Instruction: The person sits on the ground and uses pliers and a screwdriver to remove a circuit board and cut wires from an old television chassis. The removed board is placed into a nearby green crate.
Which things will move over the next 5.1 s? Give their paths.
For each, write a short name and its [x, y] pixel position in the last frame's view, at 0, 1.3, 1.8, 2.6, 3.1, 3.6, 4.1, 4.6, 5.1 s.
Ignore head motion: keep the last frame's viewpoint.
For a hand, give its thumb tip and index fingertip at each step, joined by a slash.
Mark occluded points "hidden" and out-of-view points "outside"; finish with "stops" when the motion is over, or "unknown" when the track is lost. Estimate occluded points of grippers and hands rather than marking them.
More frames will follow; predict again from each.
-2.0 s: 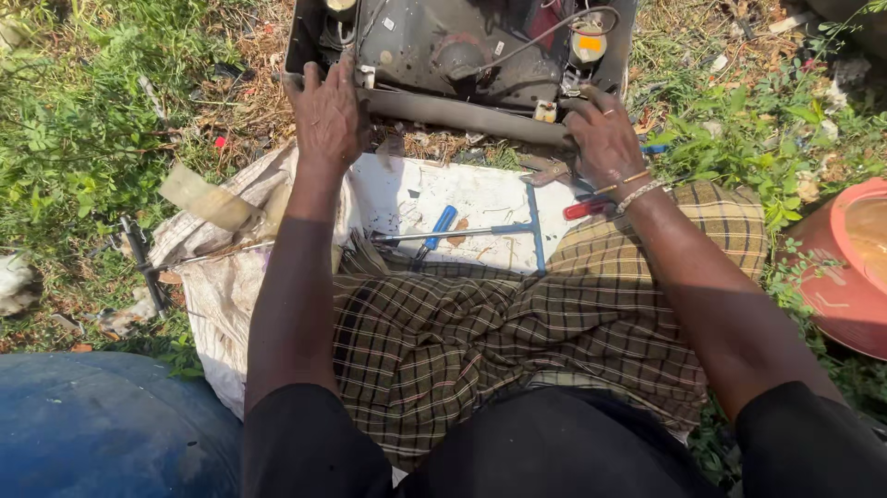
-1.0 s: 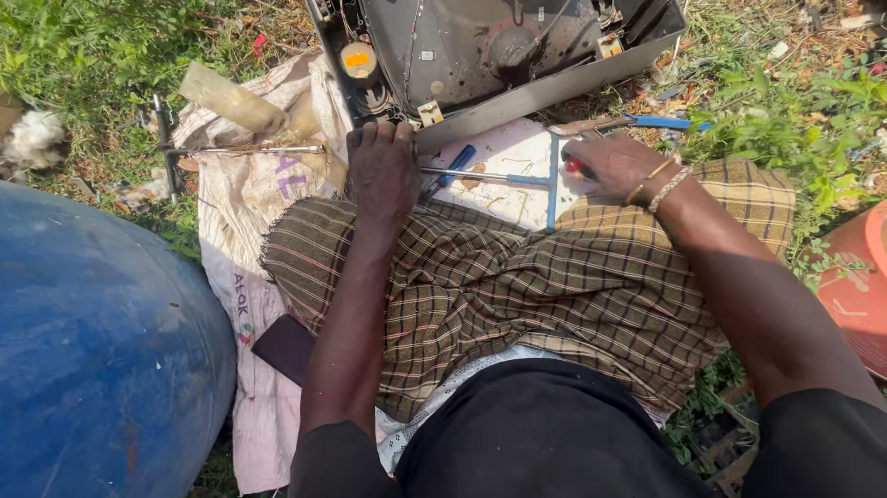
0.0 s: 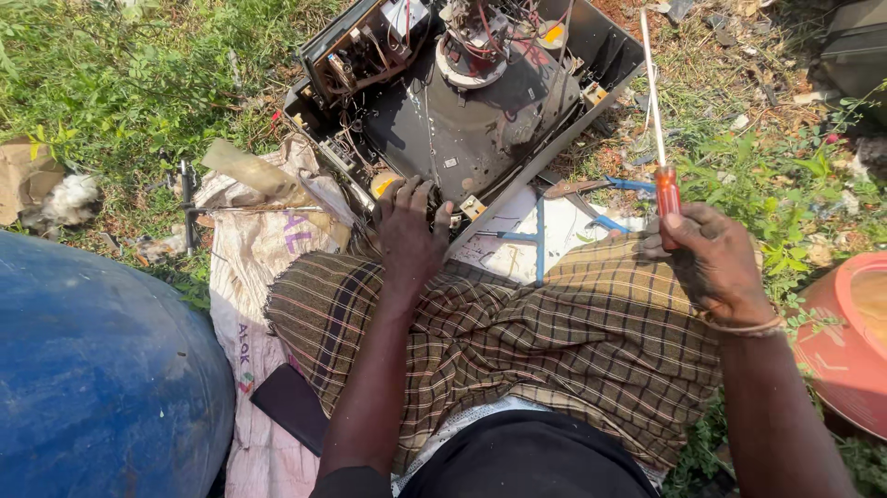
long red-handled screwdriver: [663, 163] [541, 92] [554, 122] [504, 77] [618, 120] [581, 122] [573, 144] [573, 166] [564, 167]
small circuit board: [462, 11] [462, 11] [462, 11] [462, 11] outside outside outside [408, 17] [356, 55]
right hand: [672, 215]/[669, 214] [556, 123]/[524, 132] [549, 123]/[523, 135] [530, 127]/[500, 129] [598, 152]/[585, 153] [569, 160]/[553, 158] [542, 178]/[551, 149] [547, 194]/[553, 177] [548, 177]/[549, 176]

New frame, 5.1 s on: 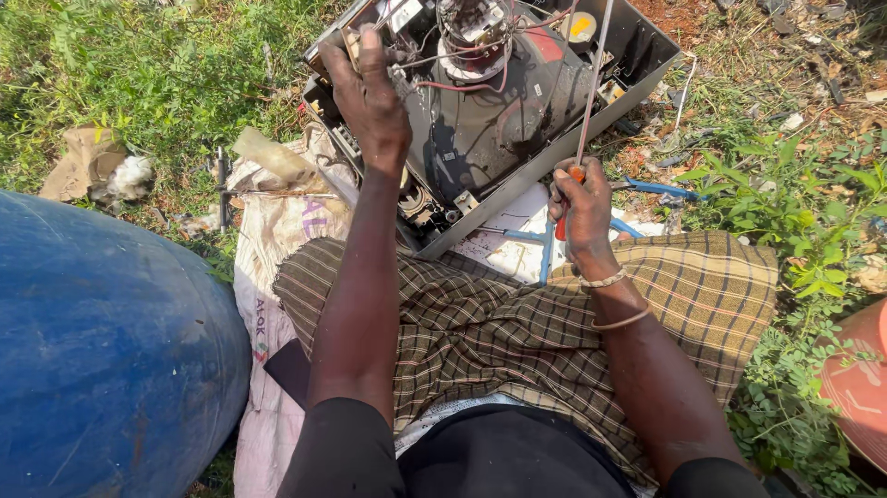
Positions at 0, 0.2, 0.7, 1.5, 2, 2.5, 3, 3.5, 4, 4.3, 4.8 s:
long red-handled screwdriver: [578, 163] [600, 156] [705, 173] [700, 174] stops
blue-handled cutting pliers: [626, 185] [626, 185] [626, 185] [688, 157] [496, 237] [496, 230] [493, 227] [498, 221] [493, 224] [488, 223] [478, 220]
small circuit board: [355, 48] [398, 146] [430, 139] [438, 139] [408, 162] [427, 170] [424, 165] [422, 171] [424, 179] [415, 191] [411, 190]
left hand: [381, 43]/[363, 36] [409, 127]/[397, 118] [459, 153]/[430, 125] [474, 133]/[441, 120] [440, 156]/[430, 174] [461, 166]/[429, 181] [449, 164]/[426, 177] [453, 186]/[413, 144] [450, 196]/[418, 154] [438, 210]/[401, 165] [434, 210]/[403, 156]
right hand: [561, 173]/[564, 172] [579, 165]/[591, 156] [603, 208]/[619, 182] [639, 176]/[658, 119] [487, 262]/[481, 212] [474, 250]/[488, 238] [472, 256]/[487, 228] [487, 264]/[497, 225] [482, 258]/[492, 211] [482, 264]/[499, 212] [474, 265]/[481, 230]

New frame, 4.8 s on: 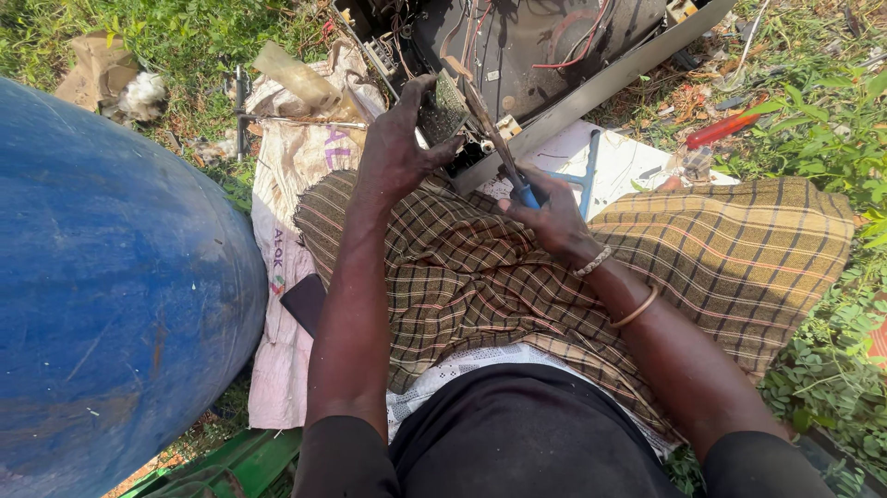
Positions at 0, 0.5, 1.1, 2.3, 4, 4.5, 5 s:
blue-handled cutting pliers: [507, 159] [507, 162] [596, 130] [603, 173] [621, 156] [602, 156] [611, 153]
small circuit board: [443, 111] [456, 120] [410, 181] hidden hidden hidden hidden
left hand: [462, 145]/[433, 81] [473, 155]/[447, 89] [388, 178]/[410, 142] [252, 321]/[329, 238] unknown
right hand: [499, 208]/[508, 174] [499, 207]/[504, 160] [560, 156]/[576, 126] [606, 107]/[596, 113] [618, 134]/[600, 146] [584, 152]/[573, 159] [598, 147]/[585, 152]

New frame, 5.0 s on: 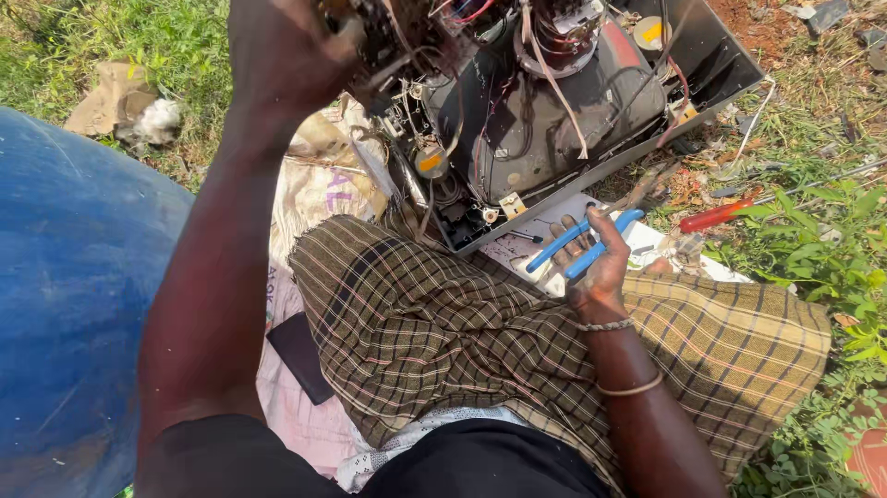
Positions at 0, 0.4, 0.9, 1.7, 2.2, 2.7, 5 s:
blue-handled cutting pliers: [610, 221] [635, 214] [454, 198] [480, 171] [455, 197] [479, 220] [464, 125]
large brown circuit board: [395, 39] [371, 75] [399, 99] [395, 113] [400, 115] [396, 116] [370, 119]
left hand: [353, 25]/outside [388, 95]/[335, 83] [421, 161]/[361, 100] [419, 172]/[355, 104] [428, 178]/[352, 109] [415, 170]/[350, 121] [333, 95]/[312, 74]
right hand: [597, 215]/[585, 216] [574, 257]/[615, 201] [454, 278]/[450, 222] [472, 236]/[494, 165] [440, 260]/[463, 190] [465, 291]/[478, 238] [442, 123]/[473, 110]

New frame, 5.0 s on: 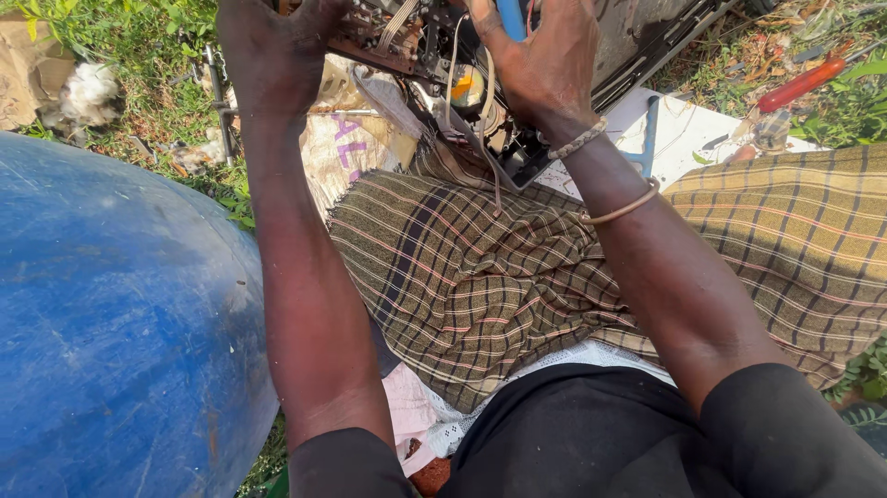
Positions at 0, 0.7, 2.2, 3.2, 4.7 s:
blue-handled cutting pliers: [510, 17] [466, 38] outside outside outside
large brown circuit board: [388, 30] [379, 45] [497, 8] outside [396, 26]
left hand: [340, 0]/outside [378, 27]/[327, 33] [515, 138]/[473, 132] [333, 96]/[331, 101] [386, 96]/[387, 89]
right hand: [481, 19]/outside [450, 72]/outside [821, 55]/outside [755, 89]/outside outside

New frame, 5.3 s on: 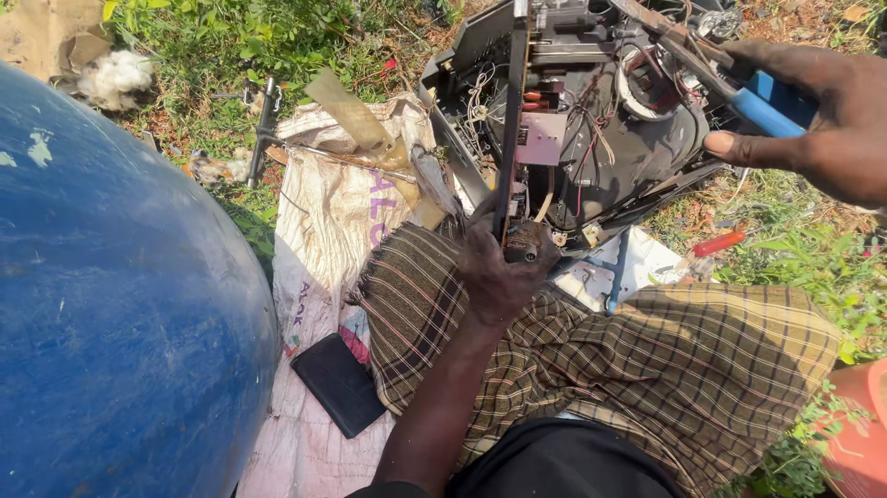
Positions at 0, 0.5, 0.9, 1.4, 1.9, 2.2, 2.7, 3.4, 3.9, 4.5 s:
blue-handled cutting pliers: [721, 83] [832, 156] [791, 149] [732, 141] [724, 245] [727, 251] [707, 249] [597, 220] [576, 199] [586, 215]
large brown circuit board: [520, 104] [576, 113] [568, 119] [592, 116] [470, 98] [440, 95] [429, 96] [463, 111] [472, 124] [476, 126]
left hand: [544, 227]/[499, 209] [560, 242]/[524, 228] [559, 240]/[526, 228] [559, 235]/[534, 220] [476, 185]/[430, 157] [449, 177]/[417, 165] [393, 134]/[395, 120] [425, 151]/[419, 119] [432, 146]/[424, 123] [443, 149]/[425, 129]
right hand: [707, 157]/[737, 61] [793, 223]/[775, 178] [774, 201]/[775, 166] [711, 180]/[711, 169] [717, 283]/[717, 222] [731, 277]/[713, 228] [693, 290]/[678, 247] [603, 269]/[626, 200] [596, 241]/[594, 180] [605, 254]/[603, 189]

